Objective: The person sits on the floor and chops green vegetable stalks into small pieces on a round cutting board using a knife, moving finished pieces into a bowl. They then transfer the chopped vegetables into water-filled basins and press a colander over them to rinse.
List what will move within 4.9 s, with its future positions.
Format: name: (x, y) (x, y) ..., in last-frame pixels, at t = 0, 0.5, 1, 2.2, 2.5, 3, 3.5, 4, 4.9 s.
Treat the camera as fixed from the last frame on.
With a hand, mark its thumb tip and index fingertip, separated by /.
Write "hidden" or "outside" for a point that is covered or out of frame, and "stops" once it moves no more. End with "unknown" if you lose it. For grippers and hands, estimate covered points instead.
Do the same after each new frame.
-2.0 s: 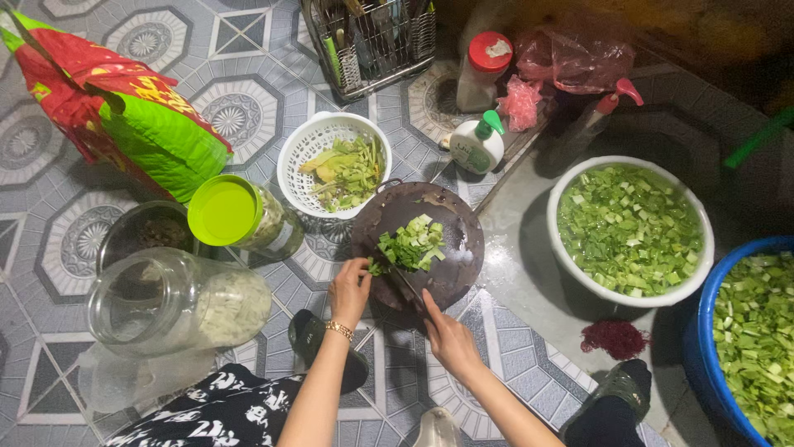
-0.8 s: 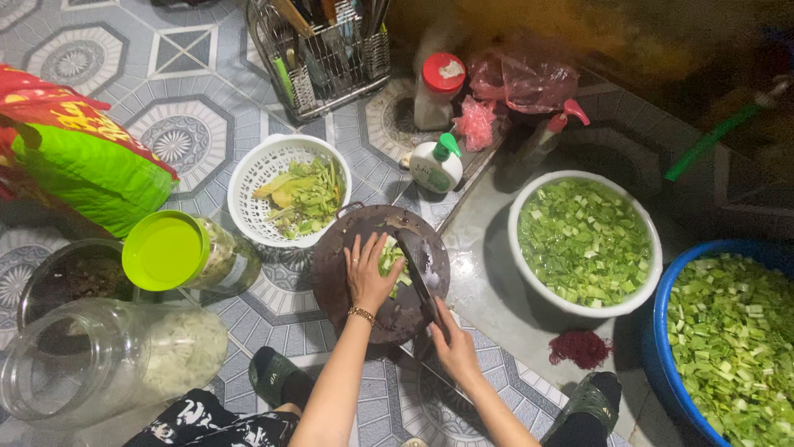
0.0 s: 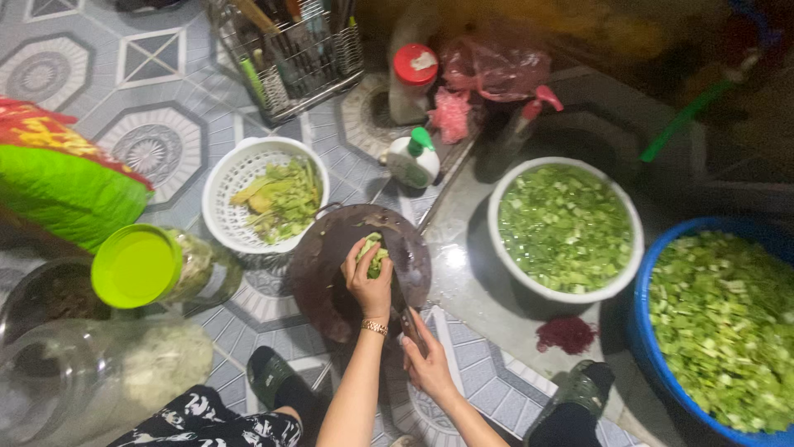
kitchen knife: (403, 308) (565, 265) (507, 279) (396, 288) (396, 288) hidden hidden hidden hidden
handful of chopped greens: (371, 255) (543, 196) hidden hidden hidden hidden hidden hidden hidden
large heap of chopped greens: (726, 329) (726, 329) (726, 329) (726, 329) (726, 329) (726, 329) (726, 329) (678, 327) (644, 317)
left hand: (385, 259)/(378, 245) (565, 209)/(539, 161) (376, 226)/(374, 223) (397, 225)/(394, 184) (381, 168)/(385, 142) (435, 208)/(447, 194) (485, 229)/(494, 205) (482, 268)/(498, 257) (599, 277)/(578, 279)
right hand: (403, 340)/(410, 309) (546, 295)/(569, 272) (490, 297)/(506, 270) (489, 268)/(480, 250) (623, 226)/(609, 202) (635, 243)/(619, 218) (568, 288)/(566, 274) (572, 333)/(618, 313) (635, 339)/(638, 370)

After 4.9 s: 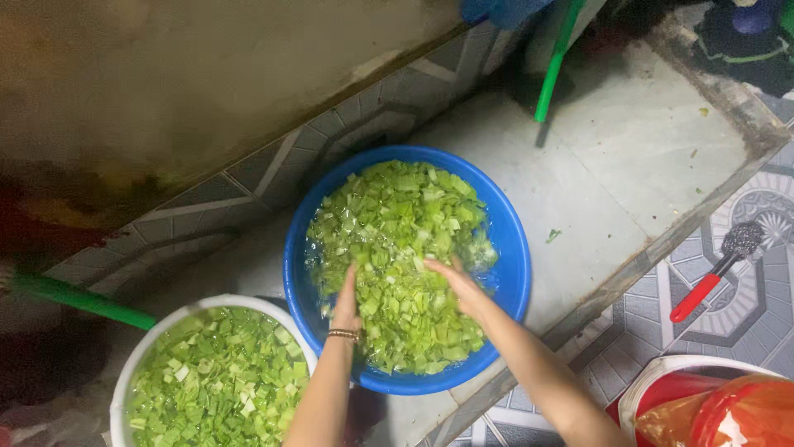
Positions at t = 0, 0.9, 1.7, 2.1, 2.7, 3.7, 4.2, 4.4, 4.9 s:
dark red mesh scrubber: (366, 412) (366, 412) (366, 412) (366, 412) (366, 412) (362, 388) (352, 438) outside outside
large heap of chopped greens: (399, 267) (404, 265) (406, 260) (408, 249) (403, 252) (391, 276) stops
left hand: (355, 261)/(355, 261) (366, 269)/(346, 243) (389, 283)/(380, 266) (402, 270)/(381, 233) (383, 307)/(375, 269) (366, 408)/(384, 386) (350, 430)/(352, 420) outside outside/(76, 434)
right hand: (422, 262)/(452, 253) (457, 258)/(466, 236) (421, 289)/(416, 267) (431, 274)/(431, 246) (409, 288)/(404, 248) (443, 284)/(435, 270) (417, 297)/(411, 285) (391, 306)/(382, 293) (369, 305)/(361, 293)

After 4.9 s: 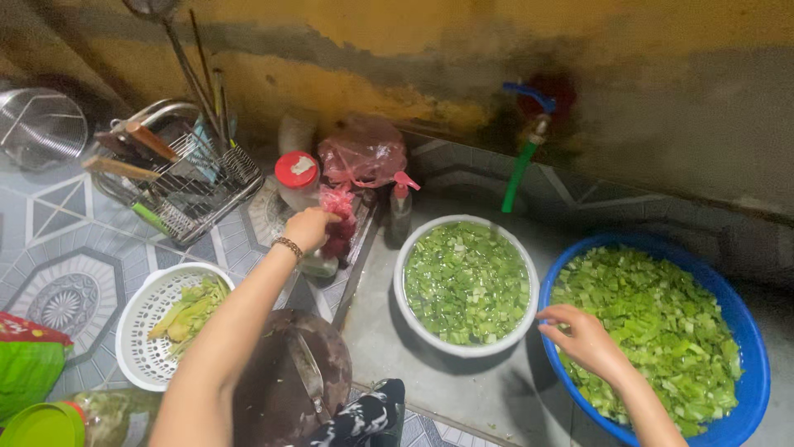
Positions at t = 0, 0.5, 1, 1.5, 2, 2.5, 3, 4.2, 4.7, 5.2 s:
round dark cutting board: (285, 379) (285, 379) (303, 376) (311, 336) (306, 343) (306, 343) (306, 343) hidden hidden hidden
white plastic colander: (174, 325) (174, 325) (174, 325) (174, 325) (174, 325) (192, 325) (208, 269) outside outside outside
yellow-green vegetable scraps: (190, 315) (190, 315) (190, 315) (190, 315) (190, 315) (215, 319) (236, 260) outside outside outside
left hand: (325, 235)/(340, 220) (282, 316)/(281, 299) (292, 416)/(271, 415) (306, 366)/(274, 368) (307, 352)/(295, 340) (219, 334)/(231, 332) (242, 325)/(251, 320) (660, 393)/(672, 380) (646, 354)/(658, 346) (646, 338)/(654, 330)
right hand: (543, 329)/(540, 319) (513, 303)/(505, 285) (375, 371)/(394, 374) (380, 338)/(378, 327) (414, 293)/(420, 291) (459, 299)/(456, 288) (464, 285)/(462, 275) outside outside outside

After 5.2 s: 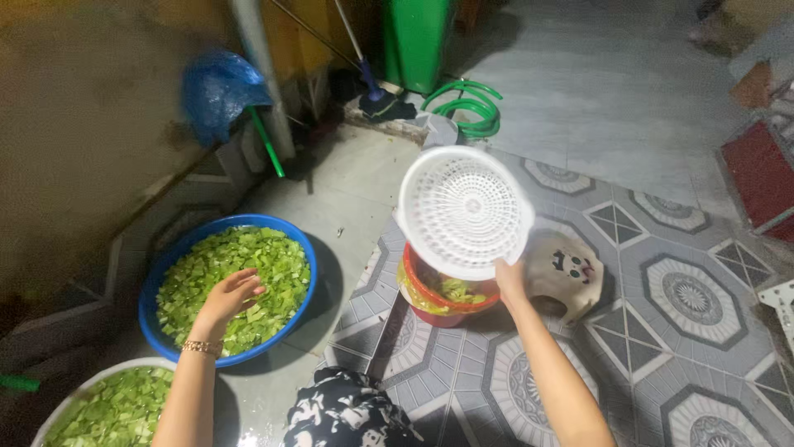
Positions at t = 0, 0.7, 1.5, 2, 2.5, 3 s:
white plastic colander: (465, 211) (272, 222) (251, 251) (286, 232) (280, 257) (271, 307)
left hand: (260, 273)/(262, 263) (201, 312)/(199, 305) (274, 303)/(272, 303) (365, 236)/(365, 237) (268, 292)/(263, 282) (284, 343)/(259, 311)
right hand: (493, 253)/(499, 232) (335, 219)/(328, 201) (321, 257)/(318, 244) (340, 268)/(343, 262) (330, 267)/(327, 273) (322, 305)/(318, 304)

